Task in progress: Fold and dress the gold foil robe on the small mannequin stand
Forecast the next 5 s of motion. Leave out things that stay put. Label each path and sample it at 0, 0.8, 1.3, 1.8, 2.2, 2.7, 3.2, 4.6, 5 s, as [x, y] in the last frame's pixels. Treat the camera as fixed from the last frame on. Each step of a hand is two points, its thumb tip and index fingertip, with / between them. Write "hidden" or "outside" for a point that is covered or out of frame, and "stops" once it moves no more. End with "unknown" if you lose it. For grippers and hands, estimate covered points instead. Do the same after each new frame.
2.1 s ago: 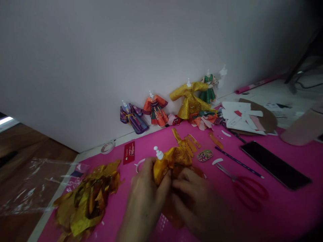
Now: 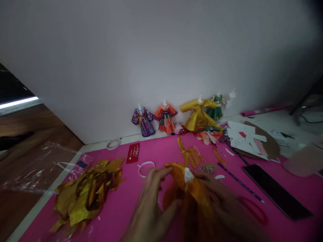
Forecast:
gold robe on small white mannequin stand: [191, 202] [195, 196] [201, 191] [202, 186] [201, 185] [201, 186] [200, 185] [196, 184] [196, 184]
left hand: [173, 195]/[173, 171] [195, 195]/[192, 169] [192, 178]/[201, 178] [192, 170]/[205, 173] [192, 171]/[204, 173] [196, 170]/[200, 177] [195, 168]/[196, 163] [194, 166]/[197, 171] [193, 164]/[194, 164]
right hand: [201, 193]/[188, 181] [203, 185]/[196, 168] [206, 173]/[195, 159] [207, 178]/[205, 181] [206, 175]/[203, 181] [207, 175]/[205, 183] [206, 174]/[205, 182] [203, 172]/[201, 178] [203, 170]/[206, 176]

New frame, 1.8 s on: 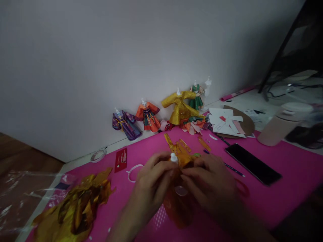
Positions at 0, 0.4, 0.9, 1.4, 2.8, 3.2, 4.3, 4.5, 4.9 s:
gold robe on small white mannequin stand: [179, 183] [178, 182] [179, 183] [177, 183] [172, 183] [173, 183] [178, 184] stops
left hand: [169, 169]/[180, 170] [170, 169]/[180, 169] [172, 168]/[177, 174] [172, 166]/[170, 162] [169, 165]/[172, 169] [169, 163]/[169, 163] [174, 169]/[170, 164] [175, 169]/[171, 165] [171, 170]/[168, 164]
right hand: [185, 173]/[183, 176] [183, 171]/[181, 177] [184, 170]/[183, 179] [183, 170]/[183, 178] [180, 168]/[179, 175] [180, 166]/[183, 172] [180, 168]/[174, 157] stops

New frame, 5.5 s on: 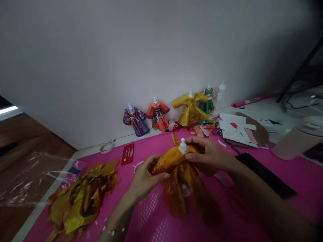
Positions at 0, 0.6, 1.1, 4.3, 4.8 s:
gold robe on small white mannequin stand: [185, 173] [181, 187] [186, 198] [188, 212] [177, 190]
left hand: [172, 174]/[167, 159] [154, 170]/[151, 165] [168, 200]/[173, 194] [182, 214]/[178, 202] [174, 190]/[171, 179]
right hand: [184, 158]/[181, 146] [177, 158]/[176, 156] [180, 170]/[178, 169] [172, 176]/[177, 185] [162, 161]/[167, 167]

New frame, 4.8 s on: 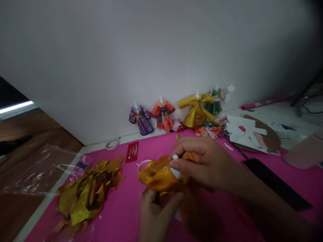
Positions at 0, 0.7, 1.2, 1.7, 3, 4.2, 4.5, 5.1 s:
gold robe on small white mannequin stand: [183, 192] [188, 192] [191, 195] [187, 197] [184, 193] [182, 193] stops
left hand: [180, 191]/[176, 179] [174, 175]/[179, 172] [180, 179]/[186, 179] [180, 185]/[188, 183] [181, 191]/[188, 197] [180, 188]/[183, 195] [177, 185]/[180, 192] [182, 182]/[178, 189]
right hand: [170, 161]/[174, 168] [177, 171]/[177, 169] [203, 183]/[203, 190] [198, 190]/[199, 202] [192, 193]/[190, 197] [188, 191]/[189, 200] [191, 191]/[190, 197] [194, 188]/[196, 199]

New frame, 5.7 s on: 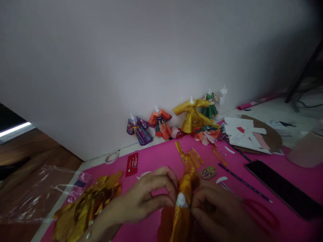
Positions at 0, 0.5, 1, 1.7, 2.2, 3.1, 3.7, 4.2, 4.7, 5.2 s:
gold robe on small white mannequin stand: [180, 212] [178, 217] [181, 217] [181, 222] [180, 213] [188, 205] [188, 206] [189, 209] [190, 211] [187, 211]
left hand: [180, 201]/[178, 208] [180, 199]/[179, 200] [178, 203]/[181, 207] [185, 210]/[180, 209] [171, 191]/[175, 194] [186, 189]/[190, 179] [184, 191]/[190, 190] [187, 190]/[191, 186] [178, 204]/[184, 182] [183, 197]/[183, 182]
right hand: [196, 206]/[196, 216] [191, 198]/[190, 206] [192, 205]/[194, 214] [193, 205]/[193, 215] [192, 190]/[193, 198] [190, 179]/[187, 187] [194, 188]/[191, 191] [196, 189]/[191, 191] [196, 190]/[191, 190] [190, 190]/[183, 183]

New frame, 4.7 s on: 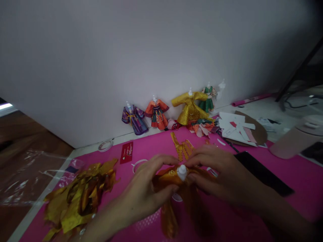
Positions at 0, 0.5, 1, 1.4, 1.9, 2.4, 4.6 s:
gold robe on small white mannequin stand: [184, 190] [182, 189] [178, 187] [177, 187] [180, 183] [180, 189] hidden
left hand: [173, 184]/[180, 164] [178, 178]/[179, 165] [169, 168]/[170, 172] [171, 166]/[175, 173] [174, 163]/[172, 159] [177, 179]/[174, 154] unknown
right hand: [190, 172]/[186, 171] [185, 172]/[179, 165] [181, 166]/[180, 168] [180, 168]/[180, 169] [174, 156]/[175, 157] [168, 150]/[172, 154] [280, 182]/[276, 183]

